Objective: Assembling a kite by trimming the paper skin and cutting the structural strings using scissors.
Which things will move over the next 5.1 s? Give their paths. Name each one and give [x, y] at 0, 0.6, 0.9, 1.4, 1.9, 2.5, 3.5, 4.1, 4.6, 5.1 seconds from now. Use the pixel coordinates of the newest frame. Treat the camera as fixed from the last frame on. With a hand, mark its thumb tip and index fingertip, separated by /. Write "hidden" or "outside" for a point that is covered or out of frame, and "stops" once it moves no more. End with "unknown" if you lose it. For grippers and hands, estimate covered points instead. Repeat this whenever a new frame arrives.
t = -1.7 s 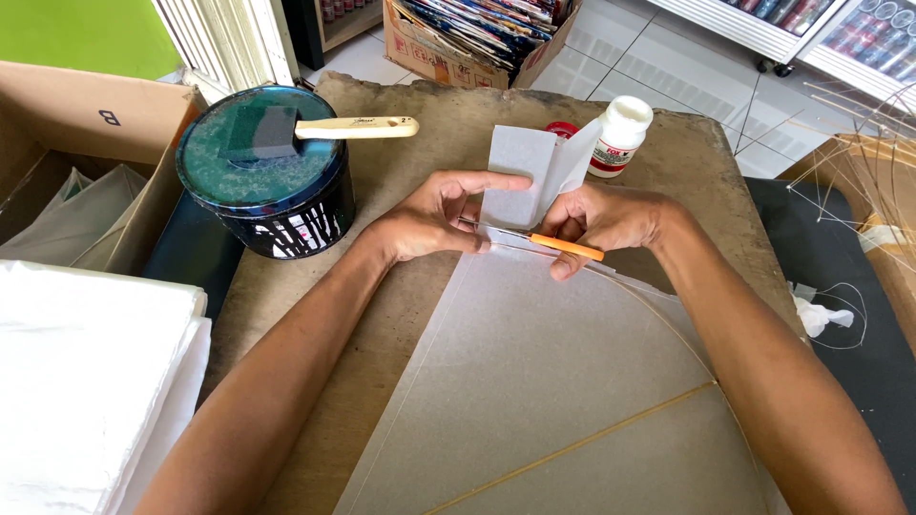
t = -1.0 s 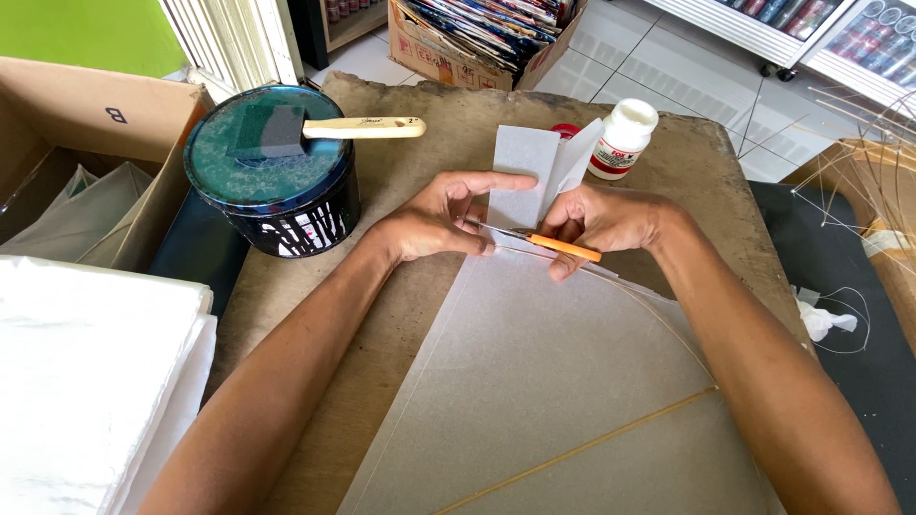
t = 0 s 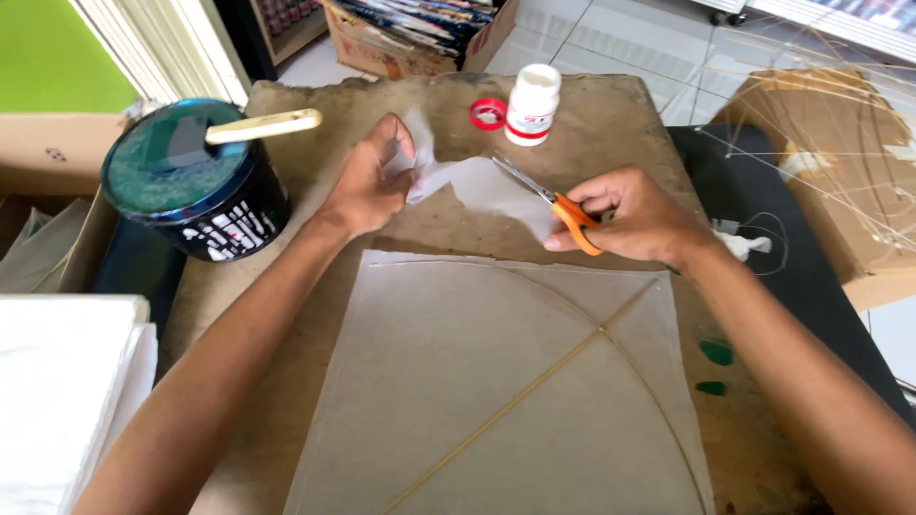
orange-handled scissors: [558, 205] [558, 191] [577, 201] [618, 178] [632, 169] [622, 173] [755, 203] [744, 207] stops
white paper offcut: [472, 183] [515, 203] [518, 190] [588, 177] [595, 192] [579, 173] [722, 217] [724, 239] stops
left hand: [420, 174]/[415, 155] [466, 195]/[472, 177] [476, 171]/[497, 160] [565, 197]/[579, 169] [575, 199]/[599, 176] [576, 170]/[587, 175] [724, 217]/[717, 191] [697, 242]/[697, 237] [709, 246]/[699, 237] [709, 238]/[697, 233]
right hand: [548, 253]/[546, 225] [541, 232]/[547, 209] [553, 237]/[562, 216] [584, 218]/[595, 193] [592, 209]/[604, 186] [583, 210]/[599, 190] [751, 245]/[744, 223] [741, 247]/[750, 219] [730, 249]/[746, 223] [734, 249]/[747, 221]

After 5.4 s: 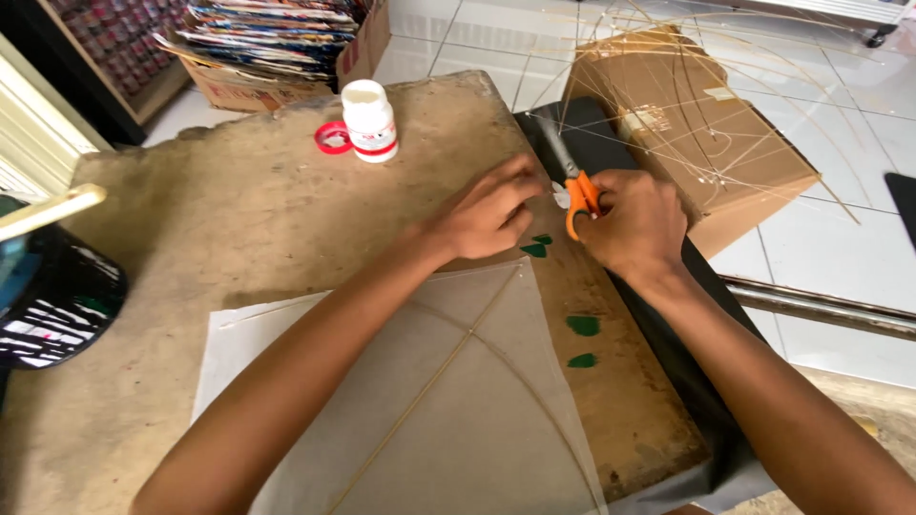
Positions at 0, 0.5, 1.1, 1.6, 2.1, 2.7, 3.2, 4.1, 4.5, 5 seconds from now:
orange-handled scissors: [575, 179] [431, 229] [358, 245] [388, 228] [450, 185] [462, 167] [468, 178] [473, 175] [476, 170] [478, 168]
white paper kite with bamboo frame: [404, 408] [404, 408] [398, 418] [390, 416] [389, 388] [371, 390] [365, 392] [358, 381] stops
left hand: [522, 207]/[538, 205] [337, 316]/[346, 302] [303, 314]/[321, 302] [339, 275]/[352, 274] [415, 252]/[427, 256] [474, 305]/[486, 315] [469, 311]/[473, 326] [421, 217]/[432, 213] [454, 225]/[455, 224] [443, 229]/[448, 222]
right hand: [581, 222]/[585, 189] [464, 258]/[464, 243] [370, 283]/[368, 253] [388, 271]/[390, 242] [447, 231]/[442, 199] [436, 211]/[454, 192] [452, 233]/[459, 203] [457, 227]/[455, 196] stops

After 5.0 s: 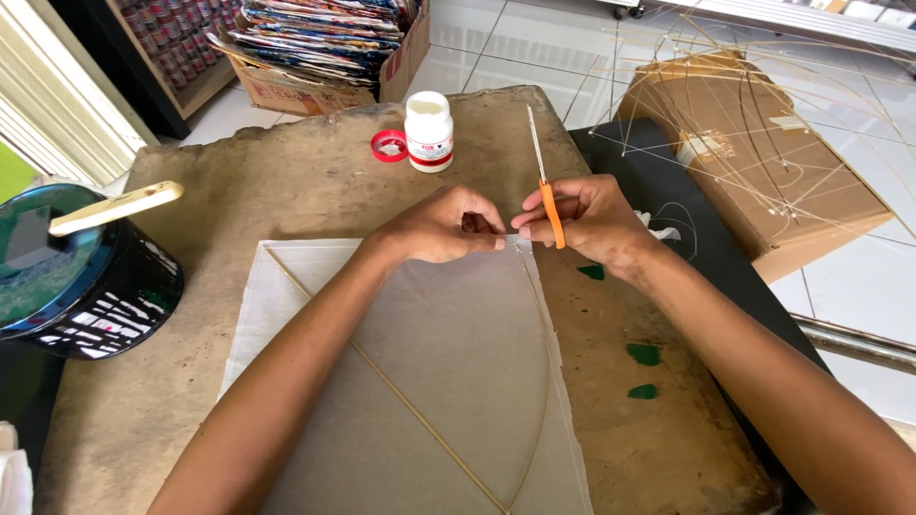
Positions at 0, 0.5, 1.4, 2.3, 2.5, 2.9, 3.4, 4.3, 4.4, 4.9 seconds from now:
orange-handled scissors: [545, 187] [585, 231] [565, 239] [530, 227] [533, 226] [558, 229] [560, 231] [528, 226] [521, 228] [518, 228]
white paper kite with bamboo frame: [401, 389] [399, 390] [387, 394] [368, 395] stops
left hand: [503, 246]/[505, 239] [503, 248]/[503, 243] [481, 237]/[487, 237] [457, 232]/[466, 234] [471, 225]/[479, 227] [488, 237]/[494, 239] [473, 243]/[482, 241] [479, 227]/[484, 228] [481, 227]/[484, 227] [490, 227]/[483, 231]
right hand: [519, 242]/[521, 210] [594, 277]/[587, 260] [583, 279]/[562, 257] [552, 261]/[526, 238] [557, 260]/[532, 237] [584, 262]/[555, 242] [585, 264]/[554, 242] [549, 262]/[527, 231] [541, 263]/[520, 229] [538, 267]/[515, 241]

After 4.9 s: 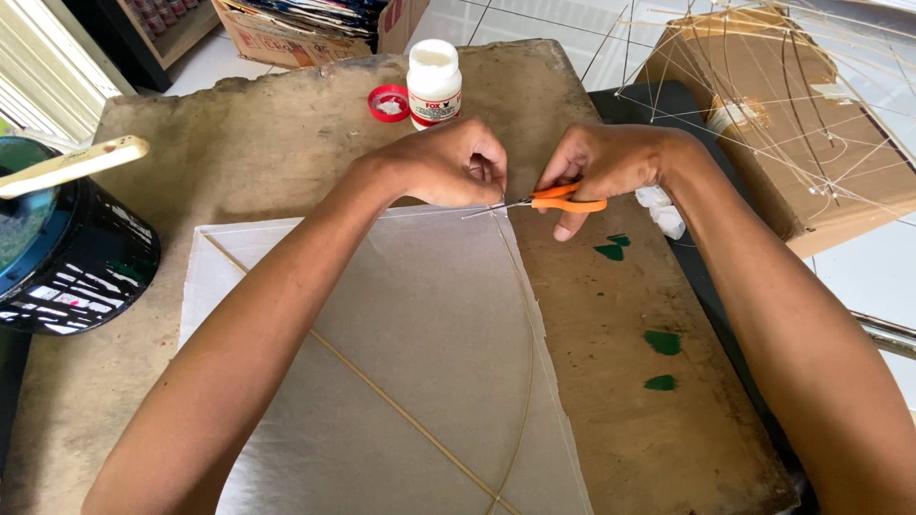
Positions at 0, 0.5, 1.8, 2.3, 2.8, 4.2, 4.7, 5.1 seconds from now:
right hand: [557, 245]/[531, 216] [553, 241]/[539, 217] [553, 244]/[545, 222] [551, 243]/[548, 223] [564, 239]/[551, 218] stops

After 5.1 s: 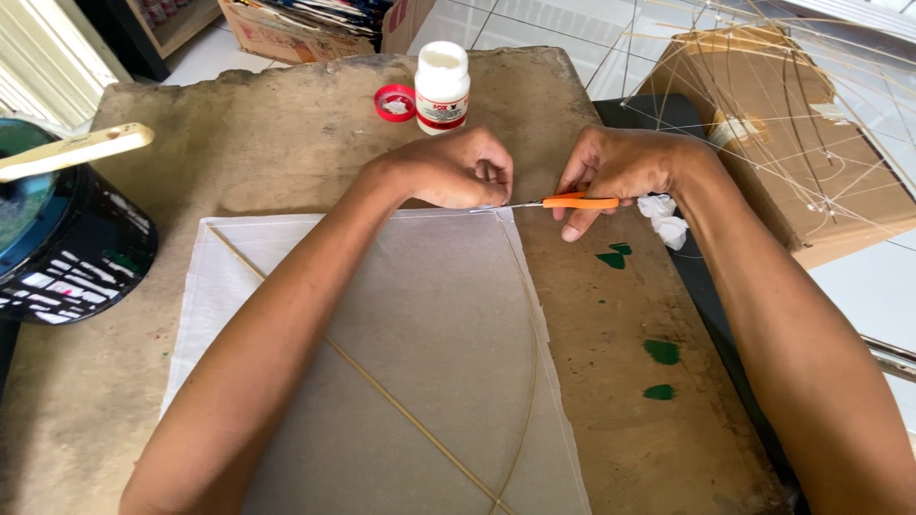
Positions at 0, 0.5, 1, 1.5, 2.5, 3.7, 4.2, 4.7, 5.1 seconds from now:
orange-handled scissors: [548, 202] [549, 200] [550, 199] [548, 200] [545, 198] [541, 196] [536, 195] [532, 195] [529, 196]
right hand: [568, 244]/[549, 220] [571, 238]/[555, 217] [569, 239]/[562, 220] [567, 241]/[567, 223] [564, 239]/[561, 220] [560, 239]/[551, 218] [555, 238]/[543, 216] stops

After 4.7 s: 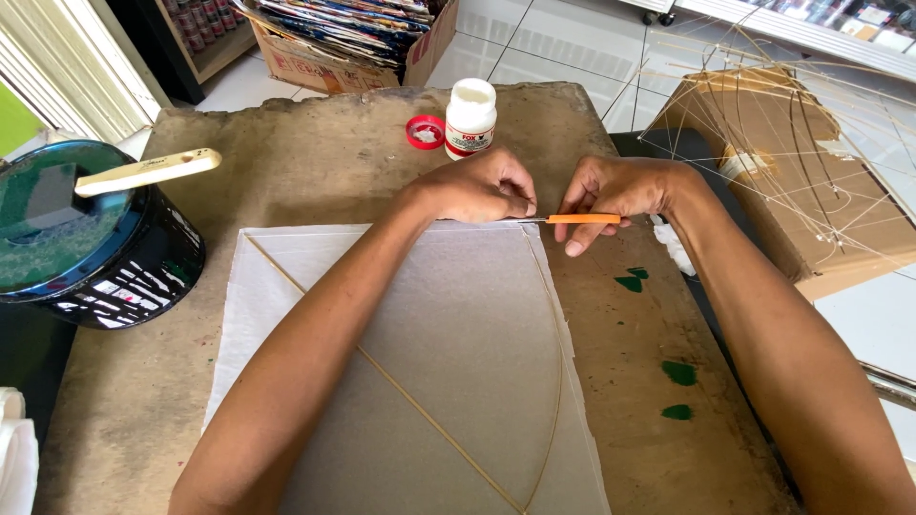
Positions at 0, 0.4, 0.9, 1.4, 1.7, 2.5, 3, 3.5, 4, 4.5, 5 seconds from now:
orange-handled scissors: [554, 219] [551, 220] [545, 220] [538, 221] [532, 219] [527, 220] [524, 219] [537, 223] [540, 223] [535, 222] [531, 222]
left hand: [530, 207]/[538, 217] [532, 211]/[539, 217] [533, 208]/[541, 213] [532, 210]/[540, 214] [534, 207]/[537, 212] [535, 206]/[537, 211] [536, 202]/[538, 207] [479, 213]/[485, 201] [454, 221]/[468, 201] [453, 221]/[465, 199] [468, 211]/[473, 212]
right hand: [574, 258]/[558, 239] [570, 257]/[556, 238] [561, 260]/[548, 242] [556, 259]/[542, 241] [550, 256]/[537, 238] [546, 256]/[534, 240] [542, 258]/[537, 242] [558, 261]/[539, 244] [565, 257]/[540, 239] [561, 254]/[539, 238] [557, 254]/[537, 240]

